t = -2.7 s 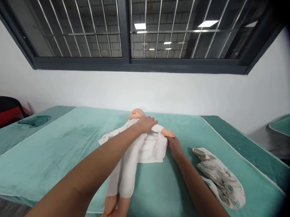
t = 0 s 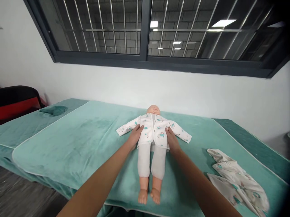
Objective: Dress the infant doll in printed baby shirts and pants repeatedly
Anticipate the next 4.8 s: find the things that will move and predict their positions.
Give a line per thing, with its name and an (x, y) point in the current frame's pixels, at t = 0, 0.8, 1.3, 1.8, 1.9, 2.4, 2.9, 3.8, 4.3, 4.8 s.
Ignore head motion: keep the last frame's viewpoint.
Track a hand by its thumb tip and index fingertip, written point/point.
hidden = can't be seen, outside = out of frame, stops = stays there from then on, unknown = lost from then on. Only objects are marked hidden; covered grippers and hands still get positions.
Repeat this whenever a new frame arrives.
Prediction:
printed baby shirt: (153, 130) (154, 130) (154, 131) (154, 130) (155, 130) (156, 130) (159, 123) stops
printed baby pants: (238, 182) (238, 182) (238, 182) (238, 182) (238, 182) (238, 182) (238, 182) (159, 189) outside outside
left hand: (143, 126)/(145, 124) (133, 133)/(130, 128) (132, 129)/(122, 124) (135, 130)/(132, 125) (138, 133)/(138, 129) (139, 146)/(139, 145) (136, 146)/(136, 149) (172, 171)/(157, 158) unknown

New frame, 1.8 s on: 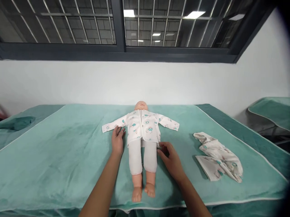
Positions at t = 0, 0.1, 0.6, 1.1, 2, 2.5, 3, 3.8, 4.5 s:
printed baby shirt: (143, 127) (143, 126) (144, 126) (144, 117) stops
printed baby pants: (219, 157) (219, 157) (219, 157) (219, 157) (150, 197) hidden outside (132, 204) (139, 209)
left hand: (123, 131)/(119, 125) (126, 133)/(126, 129) (129, 147)/(130, 145) (126, 148)/(126, 150) unknown
right hand: (158, 150)/(159, 144) (158, 149)/(158, 145) (166, 146)/(165, 147) (192, 148)/(191, 142) unknown

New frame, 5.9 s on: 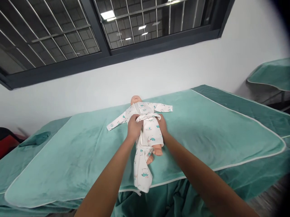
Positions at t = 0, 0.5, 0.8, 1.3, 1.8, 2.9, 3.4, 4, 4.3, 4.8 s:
printed baby pants: (147, 143) (144, 146) (144, 145) (144, 145) (141, 146) (148, 166) (146, 166) (142, 153) (140, 152) (143, 152)
left hand: (141, 121)/(141, 117) (141, 121)/(138, 124) (141, 127)/(141, 128) (140, 127)/(142, 128) (135, 123)/(138, 122) (137, 164)/(137, 158) (134, 164)/(135, 162) (128, 138)/(129, 143) (130, 130)/(130, 134) (131, 146)/(131, 153)
right hand: (156, 118)/(155, 117) (140, 127)/(140, 124) (145, 124)/(145, 123) (141, 122)/(143, 122) (138, 132)/(139, 131) unknown

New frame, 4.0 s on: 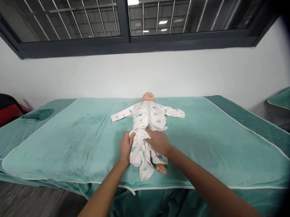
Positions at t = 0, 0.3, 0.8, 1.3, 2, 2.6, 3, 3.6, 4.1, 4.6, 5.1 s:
printed baby pants: (145, 153) (143, 150) (146, 152) (142, 145) (147, 146) (147, 146) (147, 147) (150, 147) (148, 145) (147, 141) (148, 138)
left hand: (133, 133)/(133, 138) (135, 126)/(134, 129) (135, 143)/(133, 149) (131, 127)/(130, 132) (144, 129)/(146, 117) (117, 118)/(119, 118) (138, 129)/(139, 129) (144, 134)/(143, 135) (138, 120)/(137, 121) (138, 113)/(136, 119) unknown
right hand: (145, 137)/(147, 137) (144, 141)/(147, 139) (144, 136)/(147, 136) (146, 134)/(146, 134) (157, 120)/(159, 117) (180, 114)/(181, 118) (161, 132)/(160, 133) (158, 127)/(159, 128) (160, 121)/(160, 121) (158, 111)/(159, 116) (160, 120)/(161, 117)

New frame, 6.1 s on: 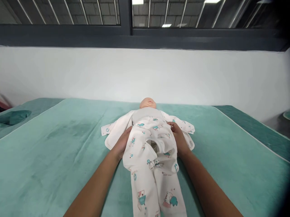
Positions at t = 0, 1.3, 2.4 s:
left hand: (137, 132)/(139, 129) (134, 127)/(135, 127) (134, 114)/(133, 115)
right hand: (165, 129)/(168, 126) (164, 126)/(165, 127) (161, 114)/(161, 115)

